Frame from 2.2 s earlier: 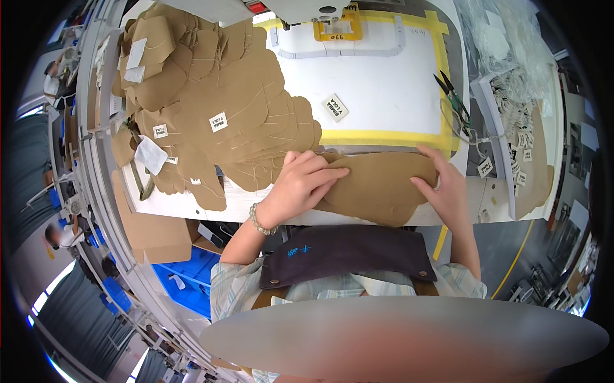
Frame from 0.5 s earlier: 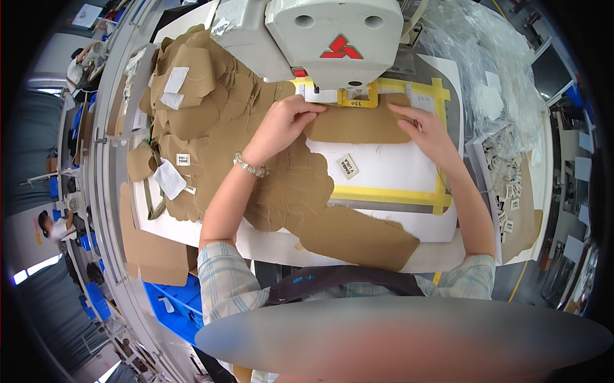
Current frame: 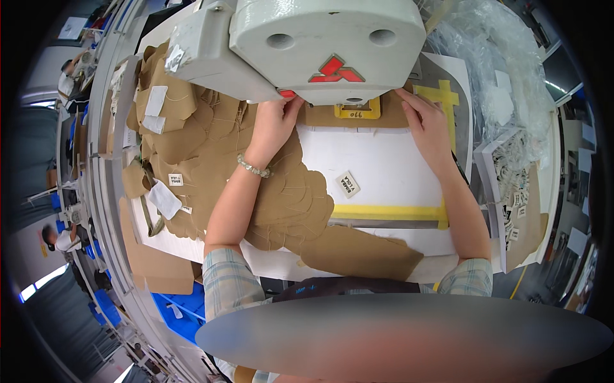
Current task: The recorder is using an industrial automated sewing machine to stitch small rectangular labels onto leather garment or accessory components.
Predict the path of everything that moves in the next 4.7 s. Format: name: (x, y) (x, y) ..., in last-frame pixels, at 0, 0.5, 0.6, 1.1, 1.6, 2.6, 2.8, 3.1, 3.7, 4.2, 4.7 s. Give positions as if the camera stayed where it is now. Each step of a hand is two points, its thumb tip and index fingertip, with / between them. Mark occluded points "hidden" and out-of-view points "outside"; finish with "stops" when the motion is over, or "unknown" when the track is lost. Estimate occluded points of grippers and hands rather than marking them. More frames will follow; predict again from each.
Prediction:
left hand: (300, 100)/(299, 98) (294, 106)/(292, 96) (294, 105)/(292, 95) (295, 106)/(292, 97) (291, 107)/(291, 98) (309, 146)/(309, 115) (318, 150)/(314, 116) (318, 154)/(311, 117) (319, 154)/(309, 119) (315, 154)/(306, 112) (317, 156)/(314, 123)
right hand: (404, 104)/(396, 88) (406, 106)/(396, 92) (406, 105)/(396, 91) (405, 105)/(398, 93) (405, 106)/(398, 93) (407, 143)/(412, 111) (404, 151)/(410, 121) (402, 151)/(409, 123) stops

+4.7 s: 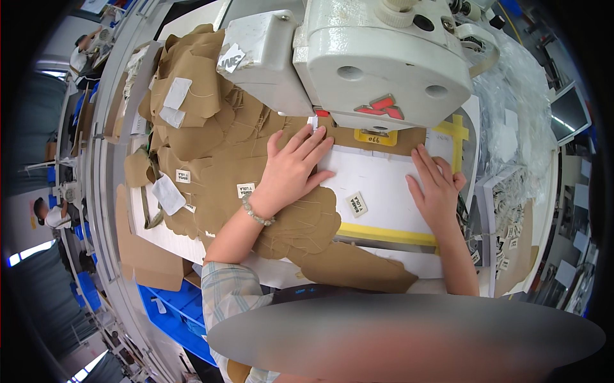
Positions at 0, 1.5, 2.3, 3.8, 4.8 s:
small white printed label: (357, 204) (358, 203) (362, 185) (371, 133) hidden
left hand: (328, 172)/(330, 140) (341, 195)/(360, 180) (363, 190)/(361, 182) (356, 165)/(367, 133) (352, 155)/(359, 125)
right hand: (410, 178)/(417, 153) (410, 174)/(415, 151) (372, 185)/(375, 179) (388, 154)/(378, 140) (385, 151)/(373, 133)

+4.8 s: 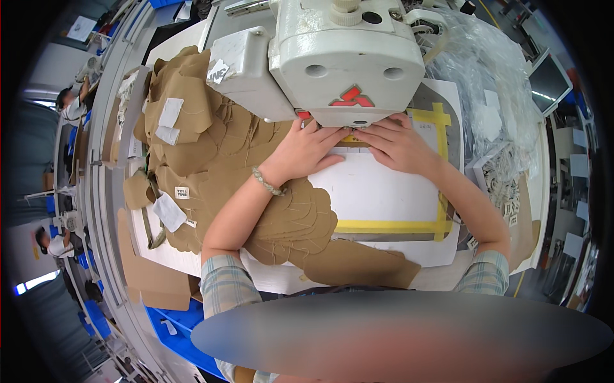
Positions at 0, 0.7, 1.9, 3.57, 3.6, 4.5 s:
left hand: (341, 157)/(344, 127) (334, 153)/(333, 123) (327, 153)/(328, 126) (325, 154)/(338, 137) stops
right hand: (372, 149)/(358, 133) (375, 147)/(360, 135) (373, 147)/(361, 134) (369, 157)/(362, 145) (369, 157)/(362, 145) (366, 161)/(363, 151)

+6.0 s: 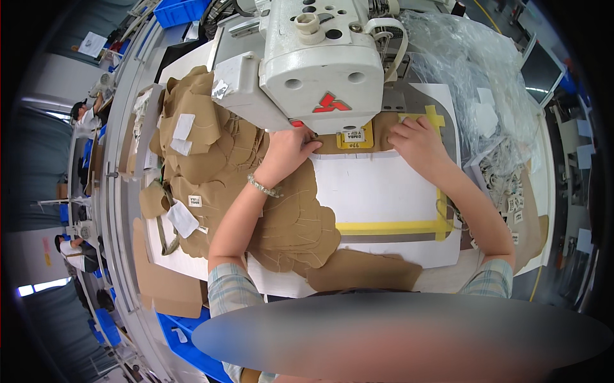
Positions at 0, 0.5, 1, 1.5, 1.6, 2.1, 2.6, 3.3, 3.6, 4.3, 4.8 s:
tan leather panel: (354, 137) (355, 136) (354, 139) (348, 196) (327, 194) (263, 196) (254, 200) (251, 189) stops
small white printed label: (354, 135) (354, 135) (354, 135) (350, 200) (328, 201) (268, 199) (261, 200) (252, 200) stops
green-handled thread snips: hidden (450, 197) (450, 197) (450, 197) (450, 197) (435, 190) (323, 178) (344, 161) (430, 182) (446, 204) (446, 204)
left hand: (316, 146)/(307, 140) (321, 133)/(315, 135) (318, 150)/(315, 136) (317, 223)/(325, 216) (310, 228)/(319, 221) (243, 229)/(241, 214) (238, 232)/(235, 216) (234, 217)/(211, 196) (278, 209)/(273, 188) (342, 235)/(346, 230) outside
right hand: (402, 145)/(400, 145) (398, 143)/(401, 143) (409, 142)/(405, 142) (410, 216)/(409, 206) (428, 199)/(436, 186) (434, 191)/(444, 187) (334, 181)/(320, 157) (357, 166)/(346, 149) (430, 183)/(431, 160) (459, 225)/(462, 217) (502, 145)/(502, 136)

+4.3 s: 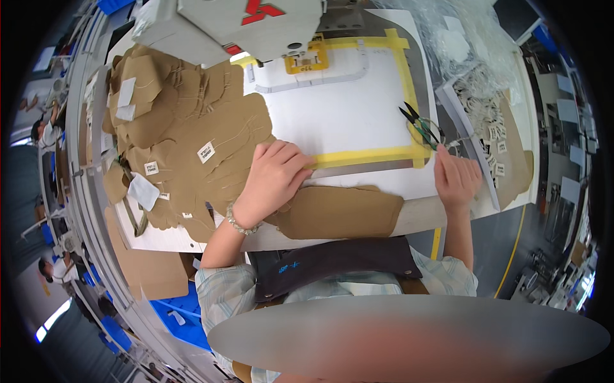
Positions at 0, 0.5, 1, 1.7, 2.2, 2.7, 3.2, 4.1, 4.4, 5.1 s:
translucent white backing sheet: hidden hidden (454, 29) (451, 29) (454, 23) (345, 84) (333, 102) (322, 81) stops
left hand: (309, 172)/(313, 165) outside outside (237, 217)/(235, 162) (301, 127)/(302, 109) (323, 114)/(344, 108) (308, 114)/(323, 110) (305, 116)/(315, 80) stops
right hand: (439, 152)/(442, 142) (479, 72)/(477, 63) (469, 33)/(466, 27) (459, 37)/(460, 35) (466, 25)/(466, 24) (357, 79)/(358, 73) (334, 90)/(329, 88) (345, 93)/(336, 75) (344, 92)/(337, 76) (344, 94)/(331, 79)

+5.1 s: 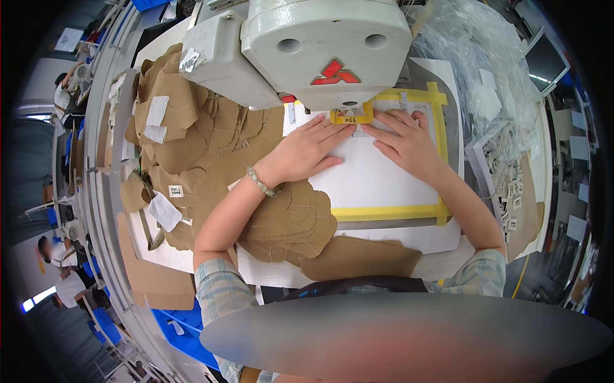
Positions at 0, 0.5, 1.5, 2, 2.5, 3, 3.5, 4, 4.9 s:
tan leather panel: (230, 170) (230, 170) (230, 170) (230, 170) (230, 170) (230, 170) (230, 170) (238, 162) (242, 164)
small white printed label: (235, 187) (235, 187) (235, 187) (235, 187) (235, 187) (235, 187) (235, 187) (238, 173) (237, 176)
stack of labeled tan leather panels: (290, 222) (290, 222) (290, 222) (290, 222) (288, 219) (261, 215) (271, 209) (271, 201) (267, 204)
left hand: (340, 162)/(352, 127) (340, 161)/(353, 127) (253, 202)/(240, 157) (266, 245)/(237, 204) (272, 249)/(273, 206) (247, 197)/(253, 178) (244, 203)/(260, 184) (230, 182)/(192, 163) (250, 183)/(224, 148)
right hand: (378, 145)/(367, 128) (379, 145)/(368, 129) (394, 182)/(386, 153) (384, 226)/(371, 206) (385, 259)/(373, 230) (299, 240)/(272, 188) (294, 206)/(263, 172) (308, 220)/(275, 192) unknown

